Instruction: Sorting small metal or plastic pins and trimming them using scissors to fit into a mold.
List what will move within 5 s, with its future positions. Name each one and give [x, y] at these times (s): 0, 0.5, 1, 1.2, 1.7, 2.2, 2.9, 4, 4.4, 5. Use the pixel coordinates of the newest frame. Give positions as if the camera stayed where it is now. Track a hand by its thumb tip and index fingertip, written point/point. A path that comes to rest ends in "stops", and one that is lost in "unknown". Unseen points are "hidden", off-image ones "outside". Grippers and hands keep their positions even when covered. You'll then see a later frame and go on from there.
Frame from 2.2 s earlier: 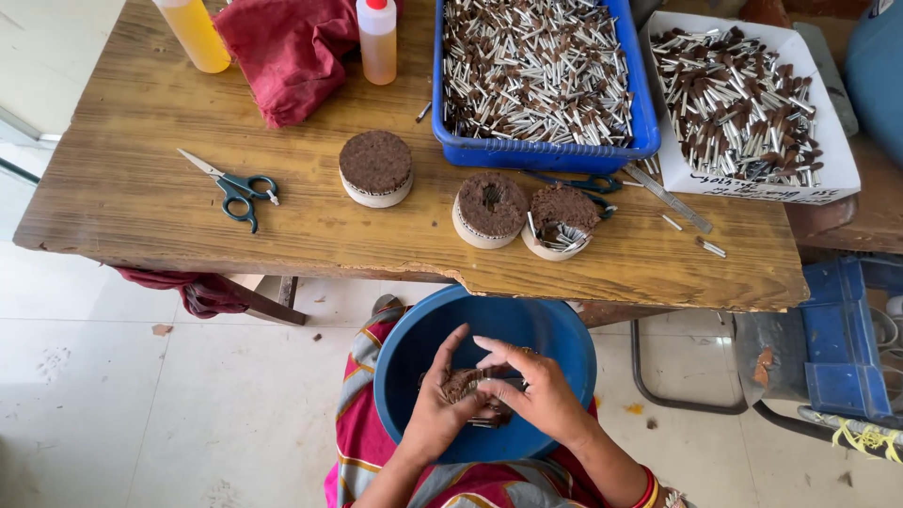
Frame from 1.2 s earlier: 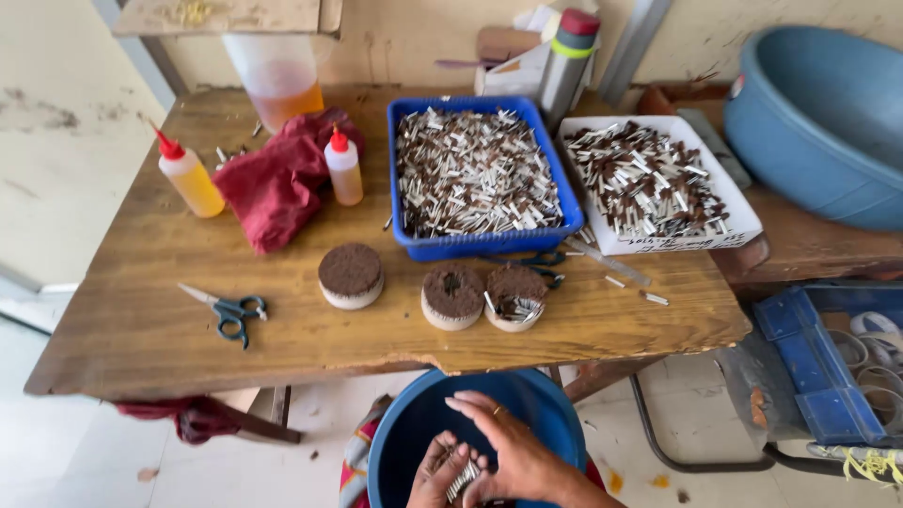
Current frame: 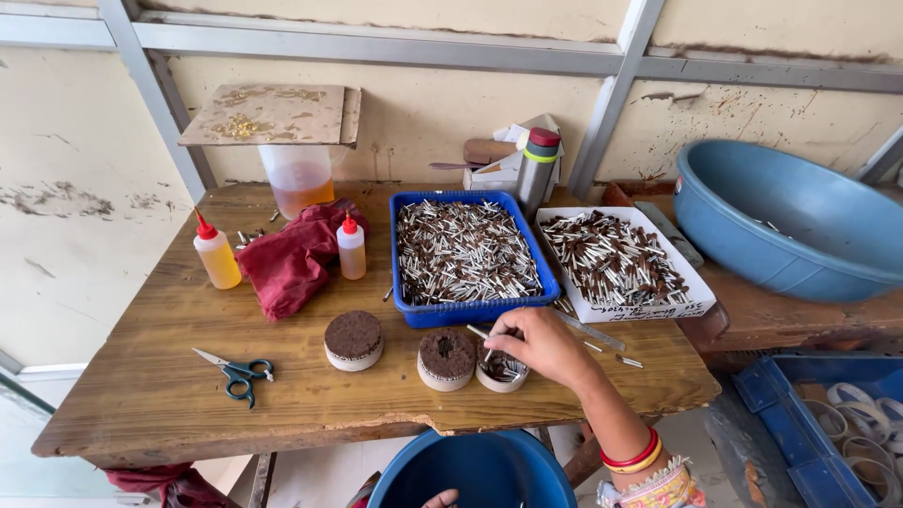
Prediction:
small handful of metal pins: [487, 337] [492, 322] [494, 401] [495, 432] [497, 506] hidden hidden outside hidden hidden
right hand: [490, 350]/[494, 347] [500, 303]/[498, 312] [465, 506]/outside outside [486, 503]/outside [470, 501]/[465, 496] outside [465, 500]/[465, 497] [478, 501]/outside [474, 499]/outside

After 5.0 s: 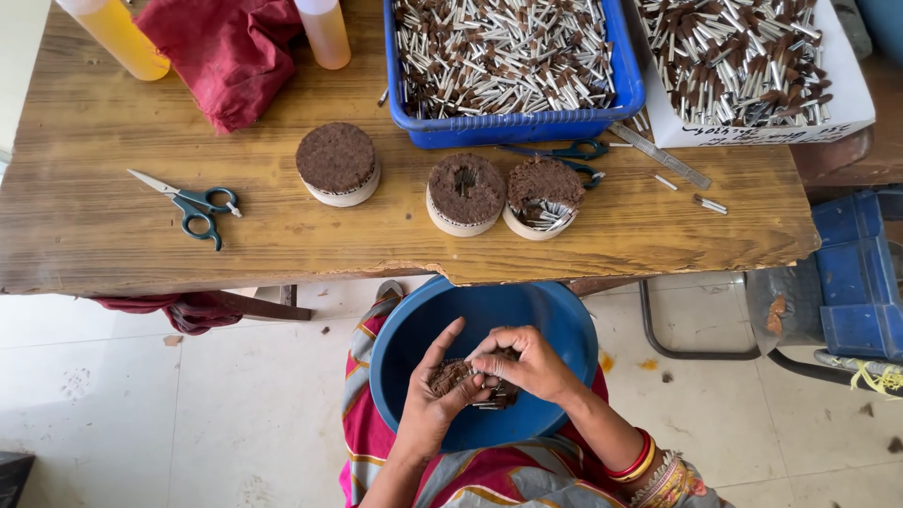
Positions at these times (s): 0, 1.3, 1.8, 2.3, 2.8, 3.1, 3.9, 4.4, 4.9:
small handful of metal pins: hidden hidden hidden hidden hidden [483, 353] [488, 356] [472, 304] [504, 332]
right hand: [490, 342]/[485, 349] [500, 335]/[474, 349] [489, 340]/[482, 349] [483, 344]/[476, 349] [487, 351]/[478, 353] [484, 343]/[482, 345] [497, 331]/[498, 343] [490, 312]/[485, 304] [493, 317]/[492, 326]

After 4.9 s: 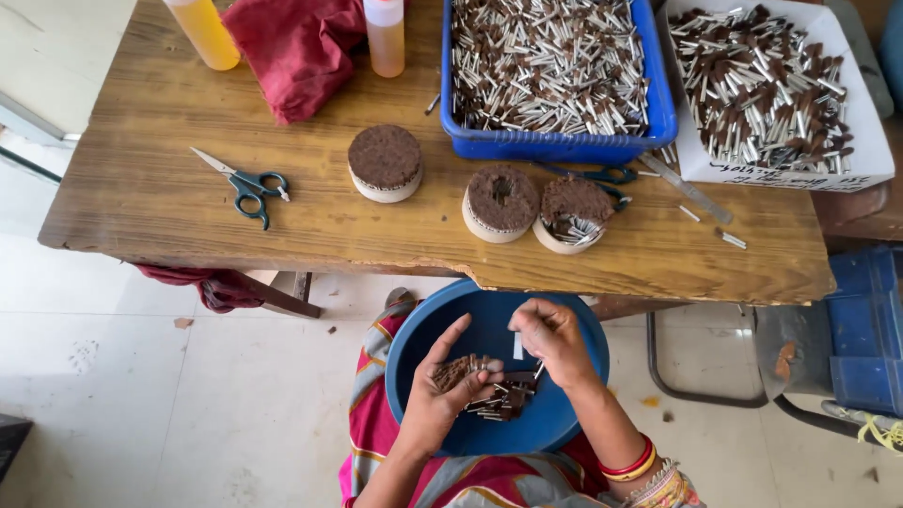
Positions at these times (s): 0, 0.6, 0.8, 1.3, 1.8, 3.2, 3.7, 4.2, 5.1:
bundle of brown-tipped metal pins: [457, 373] [460, 376] [456, 376] [461, 368] [461, 369] [459, 369] [462, 367] [469, 371] [479, 377]
small handful of metal pins: [519, 343] [532, 350] [533, 342] [526, 347] [536, 356] [520, 342] [508, 340] hidden hidden
left hand: [484, 378]/[469, 322] [490, 378]/[477, 324] [486, 371]/[478, 330] [490, 369]/[474, 324] [488, 371]/[480, 330] [485, 366]/[470, 322] [483, 361]/[477, 322] [469, 315]/[466, 298] [492, 363]/[477, 326]
right hand: [510, 327]/[508, 336] [504, 336]/[502, 347] [504, 331]/[498, 341] [496, 355]/[491, 355] [512, 340]/[512, 352] [494, 339]/[491, 341] [481, 338]/[481, 335] [450, 343]/[439, 333] [481, 423]/[463, 340]

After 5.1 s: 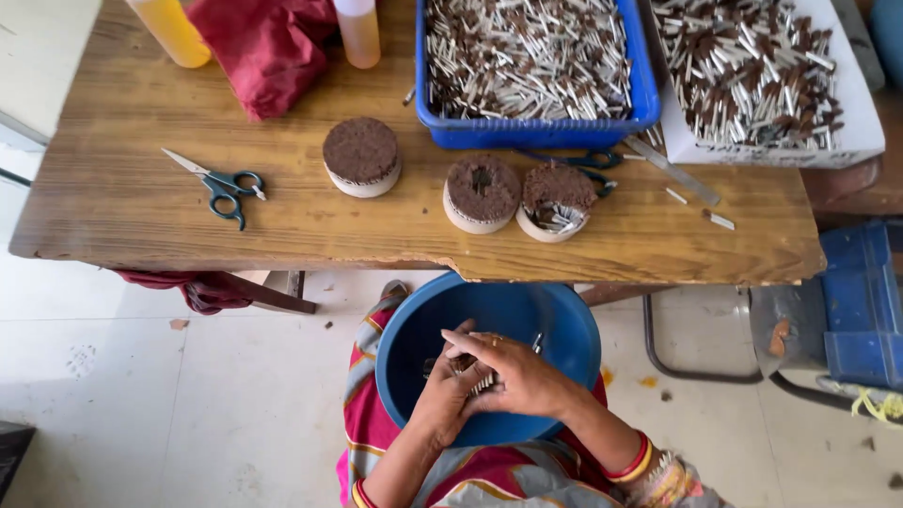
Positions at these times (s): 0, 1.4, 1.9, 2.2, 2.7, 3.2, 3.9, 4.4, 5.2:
bundle of brown-tipped metal pins: [473, 374] [471, 365] [471, 367] [469, 366] [466, 362] stops
small handful of metal pins: hidden hidden hidden hidden [516, 343] [520, 334] [527, 328] [511, 338] hidden
left hand: [485, 360]/[470, 322] [494, 372]/[479, 316] [496, 374]/[480, 316] [491, 369]/[480, 315] [489, 365]/[475, 313] [487, 362]/[473, 313] stops
right hand: [472, 424]/[453, 339] [515, 337]/[510, 345] [502, 340]/[496, 350] [506, 335]/[502, 347] [498, 339]/[495, 346] [494, 336]/[490, 338] [496, 330]/[491, 331] [503, 326]/[497, 332] [497, 330]/[486, 342]

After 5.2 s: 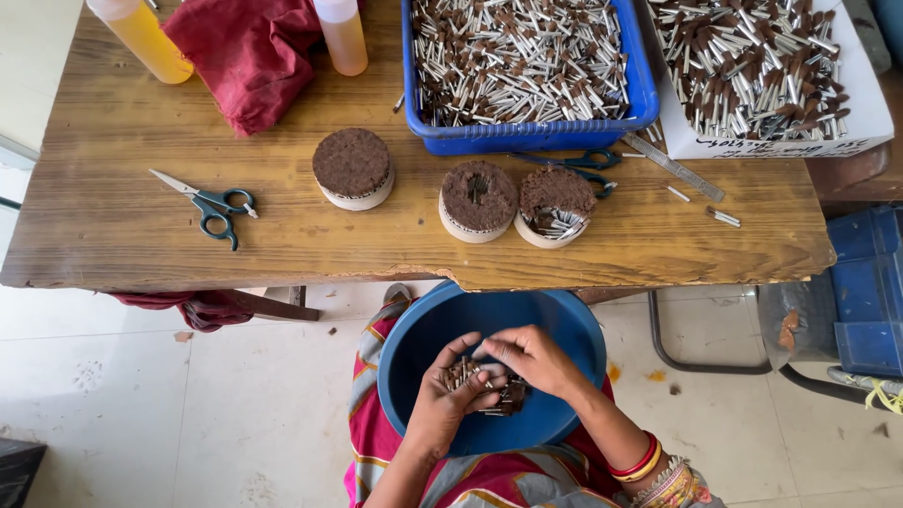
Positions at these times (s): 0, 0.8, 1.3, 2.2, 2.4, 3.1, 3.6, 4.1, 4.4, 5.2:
bundle of brown-tipped metal pins: [461, 375] [454, 376] [461, 375] [465, 374] [466, 376] [458, 367] [458, 372] [466, 373] [453, 353] [454, 377]
small handful of metal pins: hidden [521, 328] [518, 347] [525, 336] [526, 333] [504, 323] [521, 331] [530, 337] [570, 321] hidden
dark teal-handled scissors: [584, 165] [584, 165] [584, 165] [584, 165] [584, 165] [584, 165] [584, 165] [584, 165] [584, 165] [633, 201]
left hand: [481, 373]/[477, 343] [475, 373]/[454, 318] [484, 380]/[464, 319] [489, 381]/[463, 318] [487, 381]/[462, 318] [467, 362]/[454, 330] [473, 370]/[461, 327] [484, 378]/[469, 325] [464, 353]/[462, 321] [462, 365]/[470, 340]
right hand: [493, 342]/[483, 354] [489, 326]/[484, 321] [497, 341]/[496, 350] [495, 341]/[492, 350] [492, 345]/[490, 352] [478, 326]/[478, 325] [485, 334]/[480, 328] [504, 341]/[502, 349] [540, 315]/[545, 325] [646, 228]/[652, 189]

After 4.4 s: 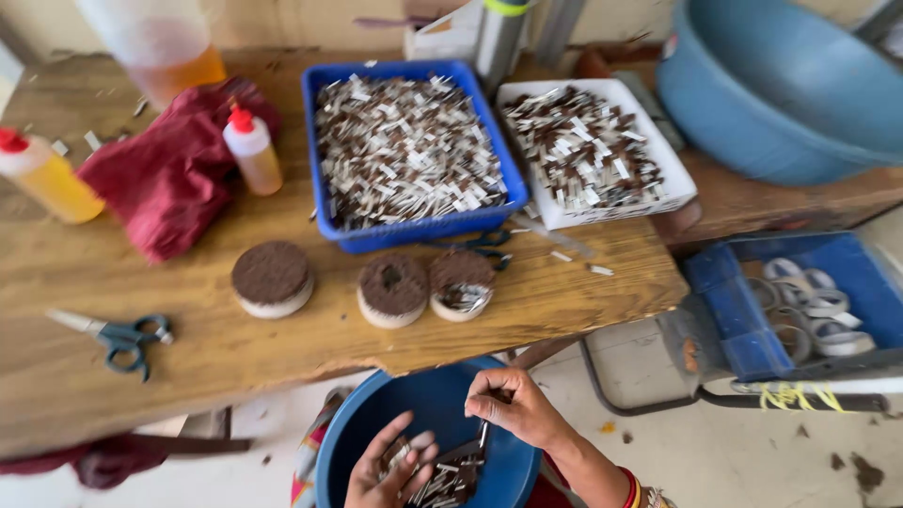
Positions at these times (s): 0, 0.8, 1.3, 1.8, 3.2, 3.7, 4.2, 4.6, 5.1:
bundle of brown-tipped metal pins: [399, 457] [400, 481] [411, 482] [415, 484] [420, 471] [423, 477] [421, 472] [408, 471] [412, 468]
small handful of metal pins: [498, 398] hidden hidden hidden hidden hidden hidden [496, 329] [485, 435]
dark teal-handled scissors: [483, 243] [525, 283] [471, 464] [474, 464] hidden hidden [457, 486] stops
left hand: [410, 454]/[405, 420] [405, 465]/[411, 437] [428, 486]/[424, 427] [431, 492]/[424, 425] [438, 469]/[416, 414] [441, 473]/[421, 418] [437, 471]/[422, 427] [421, 464]/[411, 427] [427, 464]/[412, 420]
right hand: [471, 398]/[477, 406] [545, 303]/[542, 271] [514, 481]/[482, 446] [505, 478]/[476, 454] [447, 431]/[447, 441] [436, 443]/[436, 454] [445, 440]/[438, 450] [448, 320]/[444, 302] [471, 404]/[470, 417]

